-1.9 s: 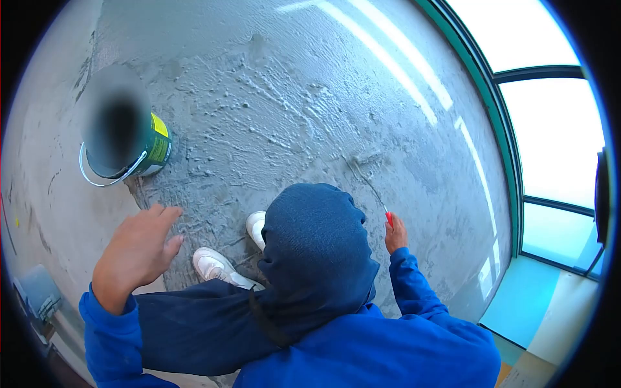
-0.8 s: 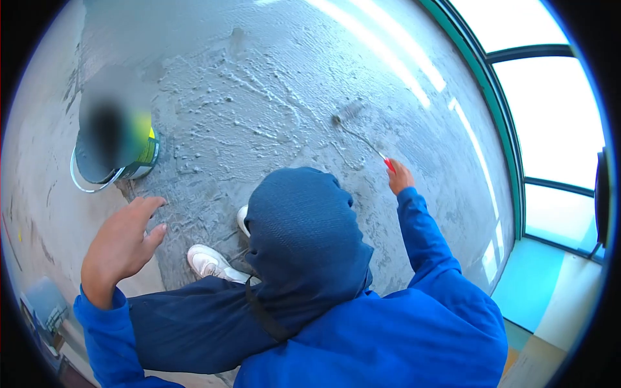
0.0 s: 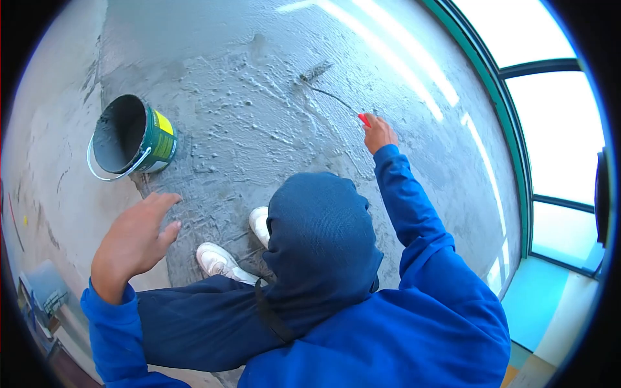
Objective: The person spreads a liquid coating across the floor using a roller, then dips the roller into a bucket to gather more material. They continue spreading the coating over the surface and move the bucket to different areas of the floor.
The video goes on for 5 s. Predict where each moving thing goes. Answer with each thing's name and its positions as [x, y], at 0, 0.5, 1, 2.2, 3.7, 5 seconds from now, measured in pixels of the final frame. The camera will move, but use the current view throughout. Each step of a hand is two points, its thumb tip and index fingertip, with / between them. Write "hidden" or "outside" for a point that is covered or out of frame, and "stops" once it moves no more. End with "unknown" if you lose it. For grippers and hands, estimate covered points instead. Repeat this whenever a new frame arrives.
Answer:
small paint roller with red handle: [336, 98] [350, 127] [391, 205] [394, 183] [383, 148] [313, 88]
left hand: [173, 226]/[173, 200] [178, 219]/[178, 194] [184, 217]/[184, 194] [182, 216]/[184, 193] [181, 218]/[182, 194] [173, 217]/[173, 193]
right hand: [365, 127]/[365, 118] [385, 149]/[383, 139] [415, 233]/[416, 225] [418, 211]/[419, 203] [409, 176]/[410, 167] [351, 110]/[346, 97]

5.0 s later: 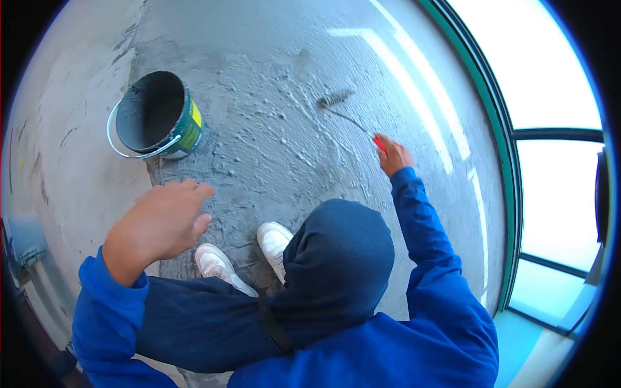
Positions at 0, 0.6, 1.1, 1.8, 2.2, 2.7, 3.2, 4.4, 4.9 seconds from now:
small paint roller with red handle: [349, 119] [304, 47] [353, 177] [306, 86] [287, 49] [343, 149] [376, 211] [310, 56] [378, 178]
left hand: [204, 220]/[206, 195] [191, 216]/[195, 192] [204, 229]/[211, 202] [195, 228]/[198, 203] [190, 225]/[194, 202] [202, 229]/[207, 203] [204, 231]/[211, 205] [192, 224]/[196, 199] [208, 226]/[216, 200]
right hand: [379, 150]/[378, 136] [327, 61]/[322, 53] [380, 219]/[380, 203] [335, 108]/[332, 98] [310, 59]/[307, 52] [366, 183]/[367, 170] [398, 248]/[399, 238] [337, 71]/[334, 63] [401, 212]/[403, 201]

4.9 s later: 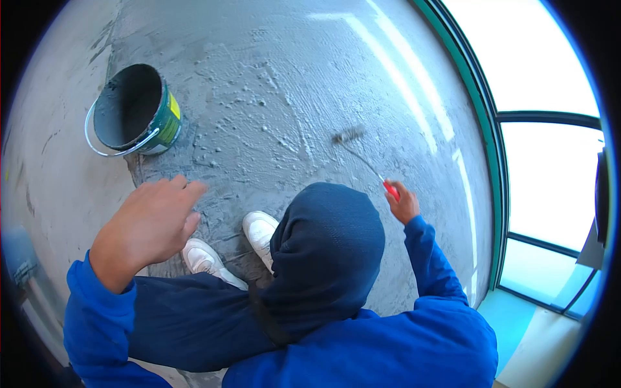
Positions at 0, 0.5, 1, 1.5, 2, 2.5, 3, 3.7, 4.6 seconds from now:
small paint roller with red handle: [363, 161] [379, 179] [321, 61] [282, 15] [353, 128] [399, 197] [366, 98] [305, 10] [402, 186]
left hand: [192, 220]/[198, 191] [194, 221]/[199, 194] [183, 221]/[188, 194] [175, 218]/[177, 192] [194, 217]/[198, 192] [201, 213]/[207, 187] [191, 210]/[195, 185] [176, 197]/[181, 176] [203, 209]/[210, 183]
right hand: [388, 194]/[389, 183] [402, 211]/[403, 201] [349, 80]/[346, 70] [302, 23]/[301, 17] [379, 158]/[379, 147] [416, 228]/[418, 219] [391, 124]/[391, 115] [329, 19]/[327, 13] [423, 216]/[424, 207]

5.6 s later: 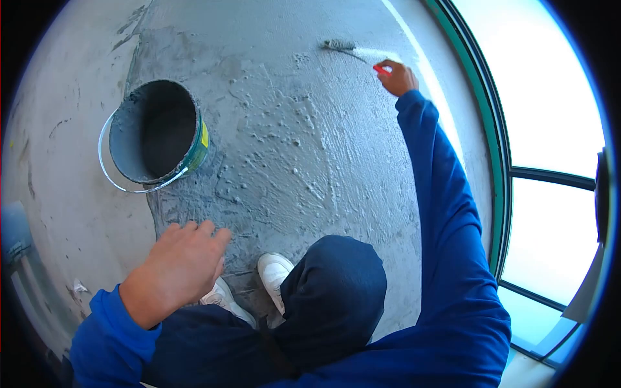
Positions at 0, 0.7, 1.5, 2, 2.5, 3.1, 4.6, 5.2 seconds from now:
small paint roller with red handle: [354, 56] [379, 154] [380, 230] [340, 92] [319, 60] [366, 225] [299, 63] [342, 222]
left hand: [217, 265]/[223, 240] [233, 281]/[242, 256] [239, 296]/[245, 271] [222, 291]/[226, 268] [216, 291]/[217, 270] [233, 303]/[242, 279] [197, 306]/[198, 290] [213, 316]/[220, 295]
right hand: [379, 75]/[379, 65] [401, 188]/[405, 177] [399, 265]/[401, 255] [367, 114]/[366, 104] [346, 78]/[343, 67] [386, 260]/[388, 249] [329, 78]/[326, 68] [365, 261]/[366, 249]

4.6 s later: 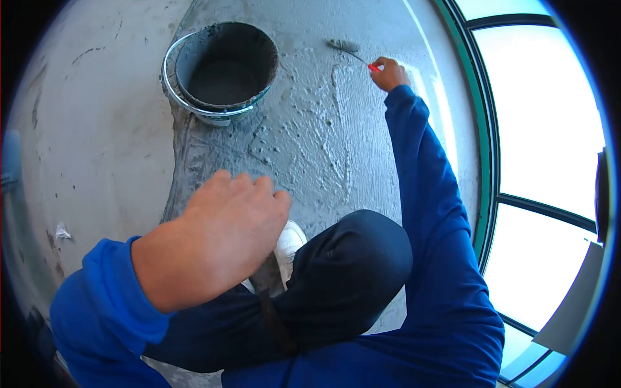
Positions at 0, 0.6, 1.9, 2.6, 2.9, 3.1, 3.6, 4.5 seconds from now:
small paint roller with red handle: [353, 55] [365, 196] [354, 42] [362, 176] [358, 215] [357, 205] [354, 84] [353, 142]
left hand: [261, 230]/[268, 210] [278, 242]/[293, 218] [259, 223]/[268, 202] [276, 235]/[289, 213] [275, 239]/[287, 216] [277, 238]/[291, 216] [273, 230]/[282, 208] [285, 229]/[293, 208]
right hand: [375, 74]/[373, 66] [380, 235]/[382, 224] [372, 56]/[370, 49] [377, 213]/[380, 201] [380, 272]/[383, 261] [373, 250]/[376, 238] [371, 112]/[373, 103] [365, 180]/[368, 169]

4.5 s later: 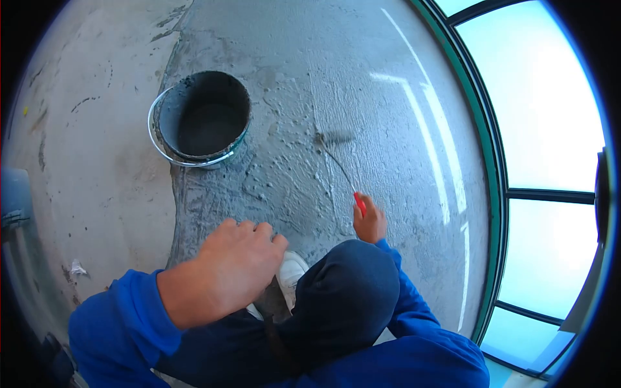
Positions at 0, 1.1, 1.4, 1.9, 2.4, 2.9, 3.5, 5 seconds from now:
small paint roller with red handle: [342, 169] [316, 48] [323, 96] [357, 207] [342, 85] [342, 90] [374, 276] [386, 240]
left hand: [265, 267]/[270, 248] [248, 250]/[256, 230] [257, 259]/[265, 238] [268, 270]/[274, 250] [260, 255]/[264, 238] [255, 253]/[268, 230] [271, 261]/[285, 238] [277, 237]/[287, 216]
right hand: [357, 205]/[360, 194] [334, 61]/[332, 56] [342, 125]/[344, 118] [376, 247]/[379, 236] [361, 104]/[361, 96] [363, 108]/[361, 100] [387, 308]/[390, 299] [394, 272]/[397, 262]

